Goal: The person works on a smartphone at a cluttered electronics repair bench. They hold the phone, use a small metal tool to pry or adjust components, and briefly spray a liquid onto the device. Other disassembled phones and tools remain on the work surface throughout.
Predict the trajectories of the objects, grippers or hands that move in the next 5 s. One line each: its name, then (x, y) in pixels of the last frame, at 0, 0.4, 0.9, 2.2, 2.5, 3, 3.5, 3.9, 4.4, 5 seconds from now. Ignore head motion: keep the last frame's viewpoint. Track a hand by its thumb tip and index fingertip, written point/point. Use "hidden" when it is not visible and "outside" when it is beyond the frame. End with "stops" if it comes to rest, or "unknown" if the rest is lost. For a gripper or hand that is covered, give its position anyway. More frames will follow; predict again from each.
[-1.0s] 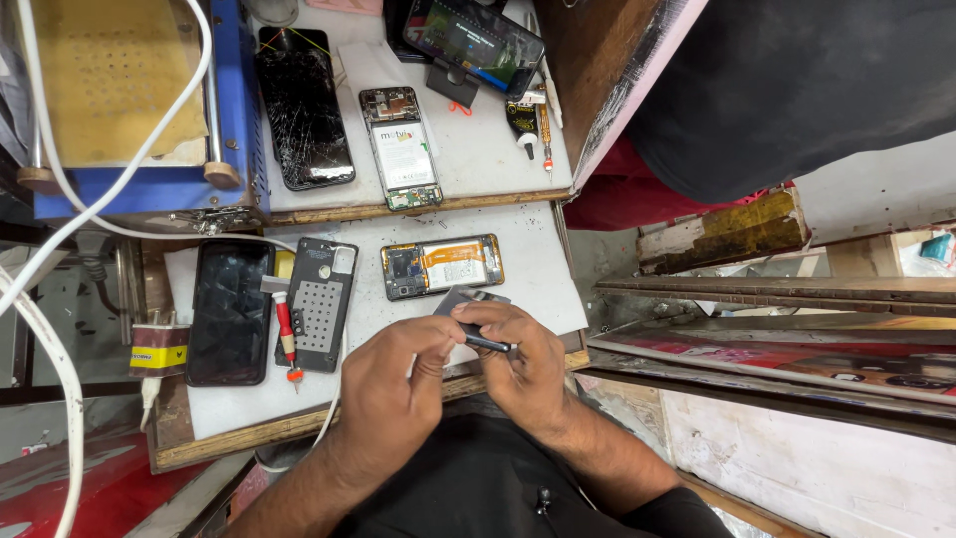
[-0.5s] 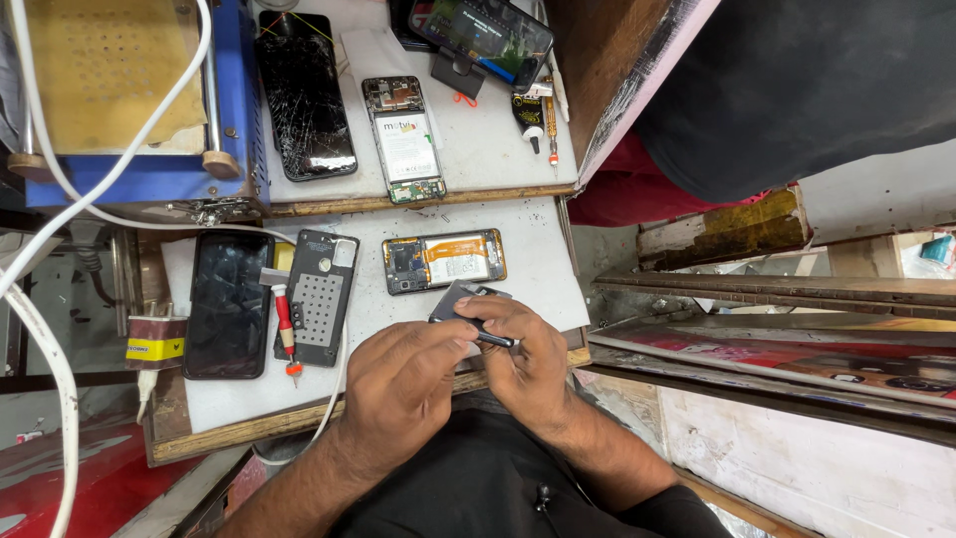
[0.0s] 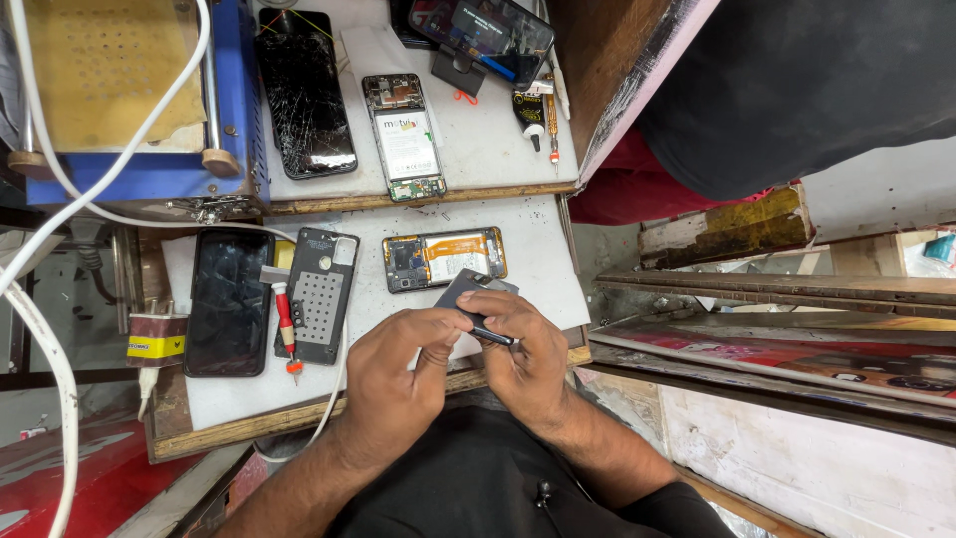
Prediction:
dark blue smartphone with round camera: (475, 305) (473, 303) (472, 303) (471, 299) (475, 300) (477, 296) (477, 417) (474, 349) (475, 313) (474, 305)
left hand: (457, 330)/(445, 325) (457, 343)/(457, 335) (446, 330)/(441, 324) (451, 335)/(457, 323) (453, 329)/(443, 323) (471, 347)/(467, 336) (373, 474)/(360, 458) (437, 454)/(407, 454) (465, 357)/(441, 359) (449, 342)/(456, 326)
right hand: (484, 320)/(497, 320) (487, 320)/(498, 319) (482, 321)/(498, 320) (485, 319)/(492, 316) (481, 319)/(501, 320) (503, 330)/(506, 320) (534, 455)/(506, 456) (512, 367)/(528, 362) (498, 333)/(506, 329) (497, 330)/(497, 326)

